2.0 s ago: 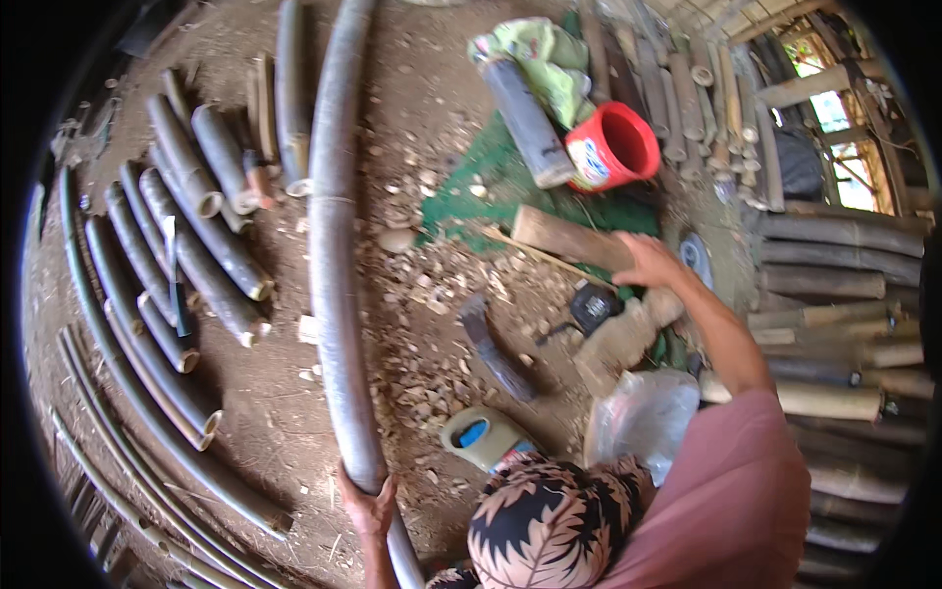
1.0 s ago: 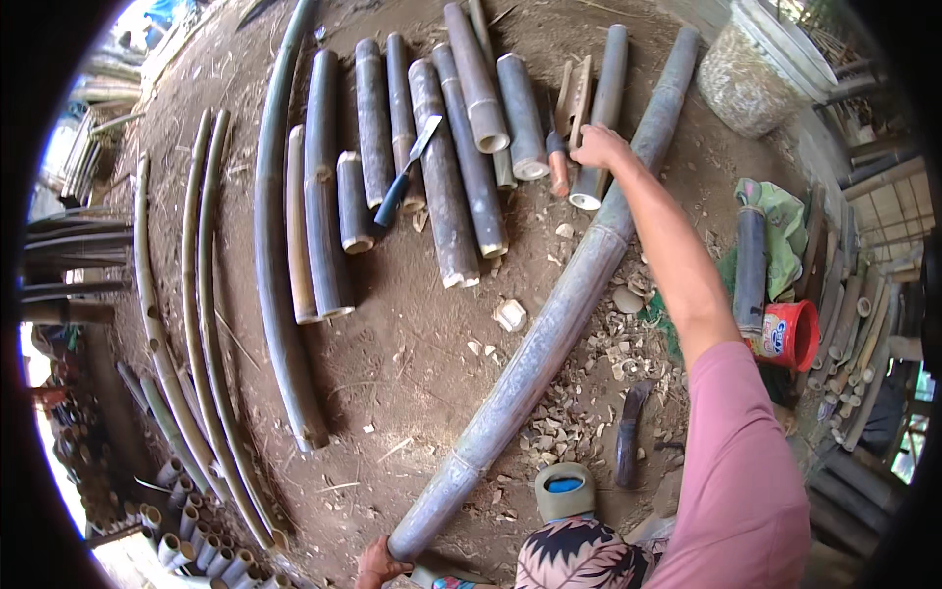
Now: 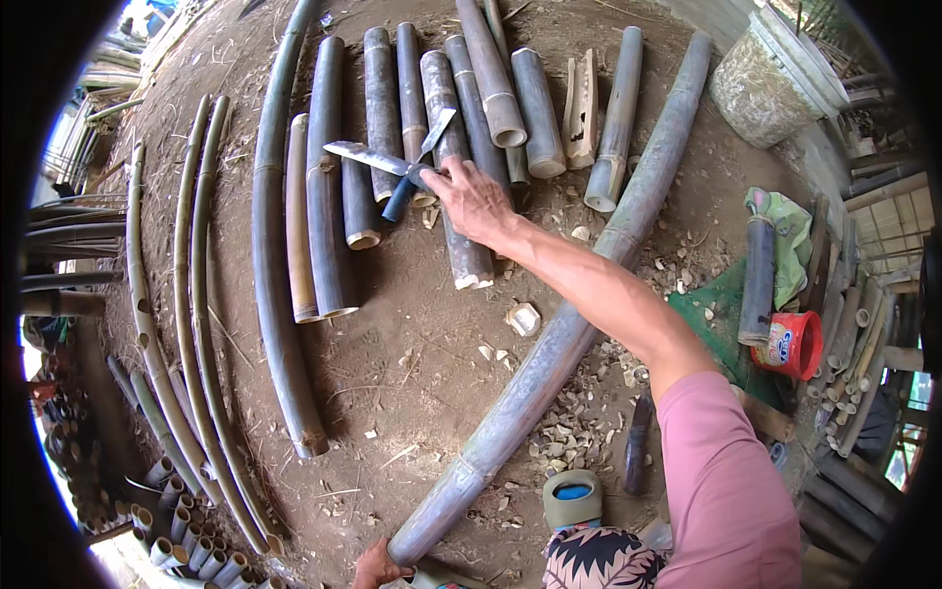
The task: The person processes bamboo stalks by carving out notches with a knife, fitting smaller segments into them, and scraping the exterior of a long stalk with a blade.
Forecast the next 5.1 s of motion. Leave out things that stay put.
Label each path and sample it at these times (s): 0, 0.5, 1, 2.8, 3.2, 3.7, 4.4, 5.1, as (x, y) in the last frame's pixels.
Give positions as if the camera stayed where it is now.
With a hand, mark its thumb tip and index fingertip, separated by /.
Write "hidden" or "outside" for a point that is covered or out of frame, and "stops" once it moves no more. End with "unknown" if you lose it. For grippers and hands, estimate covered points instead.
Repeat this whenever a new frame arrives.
long gray bamboo pole: (556, 350) (565, 332) (477, 325) (531, 356) (539, 335) (549, 343) (554, 335) (567, 337)
machete with wooden handle: (395, 165) (413, 180) (413, 180) (413, 176) (684, 254) (528, 384) (589, 299) (562, 357)
notched tan bamboo support: (583, 109) (583, 110) (679, 398) (496, 405) stops
left hand: (416, 574)/(389, 547) (411, 576)/(390, 548) (330, 567)/(315, 531) (428, 544)/(397, 506) (434, 541)/(419, 493) (454, 531)/(427, 501) (458, 529)/(429, 494) (474, 534)/(439, 490)
right hand: (445, 187)/(432, 171) (593, 132)/(611, 134) (708, 455)/(718, 423) (447, 208)/(449, 170) (654, 318)/(664, 293) (564, 411)/(590, 393) (603, 325)/(626, 340) (587, 383)/(617, 371)

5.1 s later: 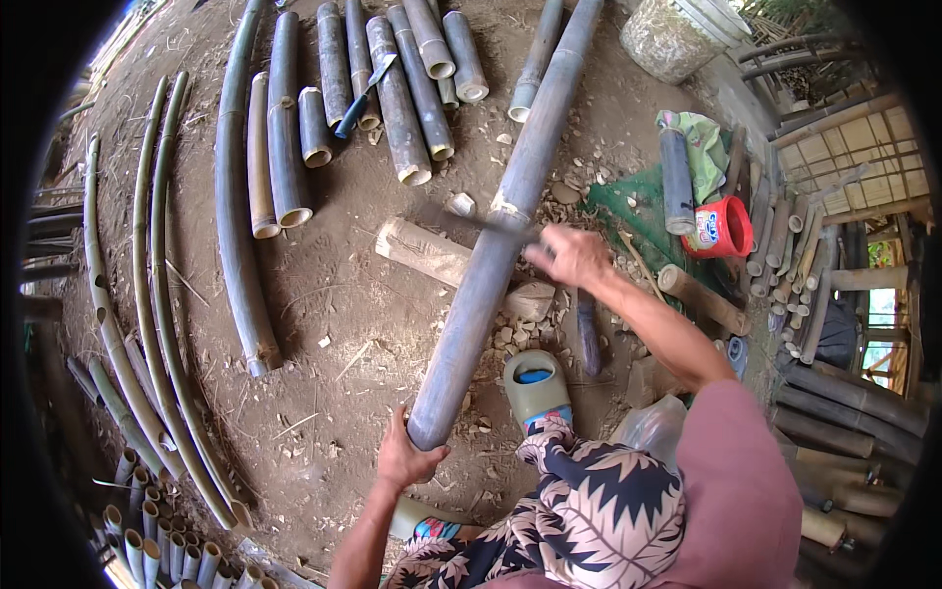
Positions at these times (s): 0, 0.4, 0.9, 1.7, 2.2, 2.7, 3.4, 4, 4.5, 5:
machete with wooden handle: (500, 228) (510, 214) (516, 202) (501, 239) (525, 217) (515, 196) (526, 196) (514, 223) (523, 194) (545, 171)
left hand: (443, 449)/(399, 405) (436, 454)/(396, 410) (445, 455)/(410, 416) (456, 460)/(431, 418) (458, 447)/(419, 401) (455, 453)/(437, 404) (462, 450)/(419, 412) (467, 452)/(430, 408) (469, 452)/(423, 411) (468, 461)/(425, 410)
right hand: (528, 255)/(555, 250) (526, 236)/(551, 240) (541, 236)/(569, 240) (532, 250)/(557, 243) (539, 237)/(566, 238) (532, 222)/(559, 227) (547, 213)/(577, 216) (532, 244)/(558, 243) (542, 223)/(563, 230) (555, 197)/(576, 215)

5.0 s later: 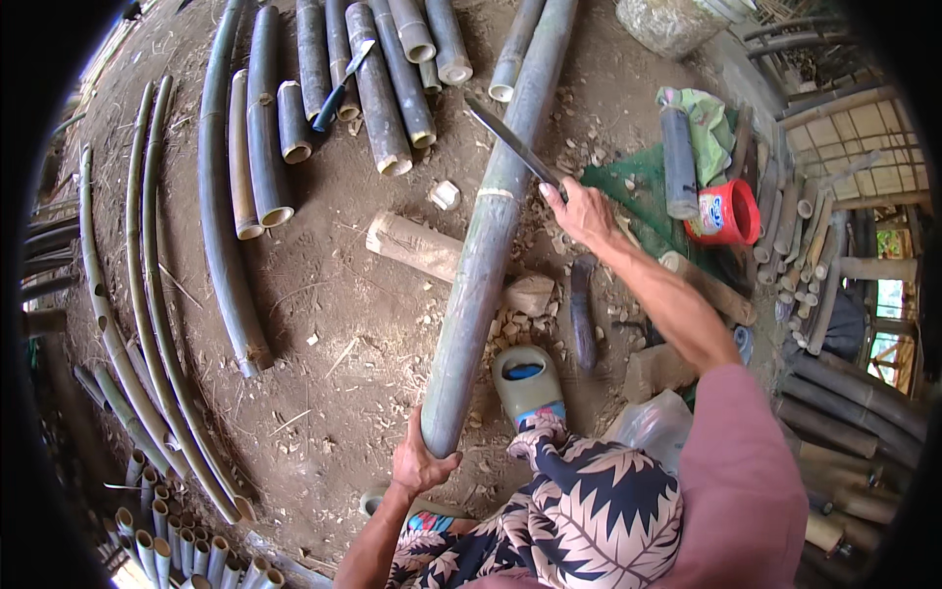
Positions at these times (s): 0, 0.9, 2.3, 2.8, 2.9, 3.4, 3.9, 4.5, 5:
long gray bamboo pole: (493, 221) (492, 222) (514, 233) (478, 289) stops
machete with wooden handle: (530, 159) (482, 251) (613, 178) (553, 229) (528, 249) (516, 251) (551, 226) (527, 250) (547, 228)
left hand: (459, 461)/(415, 410) (456, 466)/(437, 411) (483, 418)/(431, 365) (397, 512)/(366, 465) (393, 494)/(353, 459) (384, 486)/(352, 457) stops
right hand: (542, 187)/(566, 205) (523, 268)/(554, 254) (600, 202)/(607, 194) (567, 272)/(557, 262) (551, 293)/(540, 288) (525, 278)/(520, 286) (554, 240)/(540, 255) (528, 278)/(525, 289) (551, 238)/(539, 259)

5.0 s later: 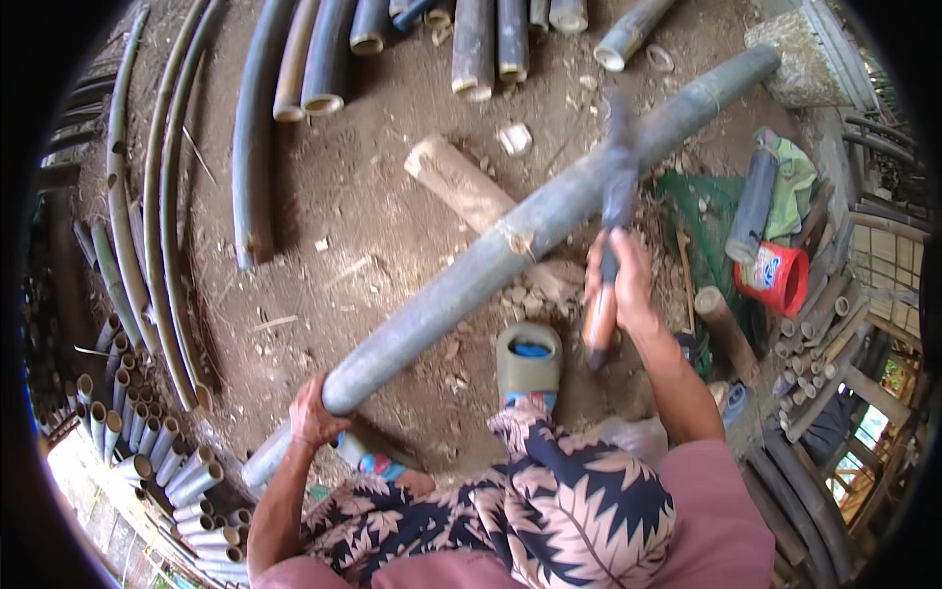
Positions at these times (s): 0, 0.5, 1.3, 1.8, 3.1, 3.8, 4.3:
machete with wooden handle: (617, 218) (645, 203) (547, 215) (569, 206) (551, 207) (544, 207) (521, 197)
left hand: (347, 417)/(324, 375) (349, 426)/(326, 378) (358, 425)/(338, 380) (373, 421)/(348, 363) (403, 406)/(382, 340) (389, 406)/(406, 347) (405, 395)/(383, 321)
right hand: (617, 229)/(596, 245) (642, 237)/(655, 223) (550, 261)/(575, 272) (560, 254)/(583, 270) (555, 256)/(582, 264) (558, 249)/(587, 255) (534, 250)/(565, 259)

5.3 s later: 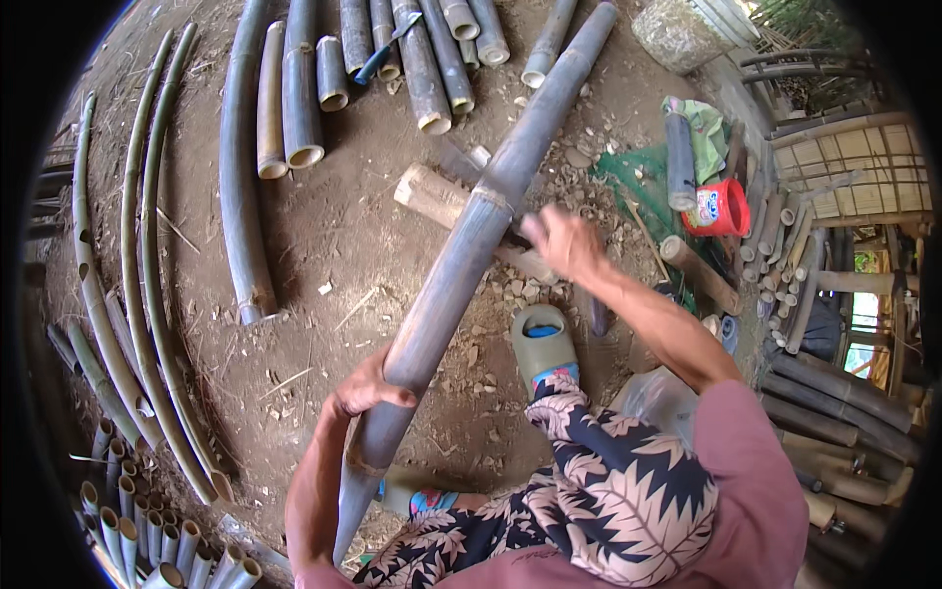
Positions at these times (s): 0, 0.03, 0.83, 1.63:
machete with wooden handle: (497, 199) (484, 232) (485, 240) (479, 258)
left hand: (416, 402)/(414, 344) (414, 403)/(412, 346) (424, 394)/(391, 333) (417, 393)/(419, 344)

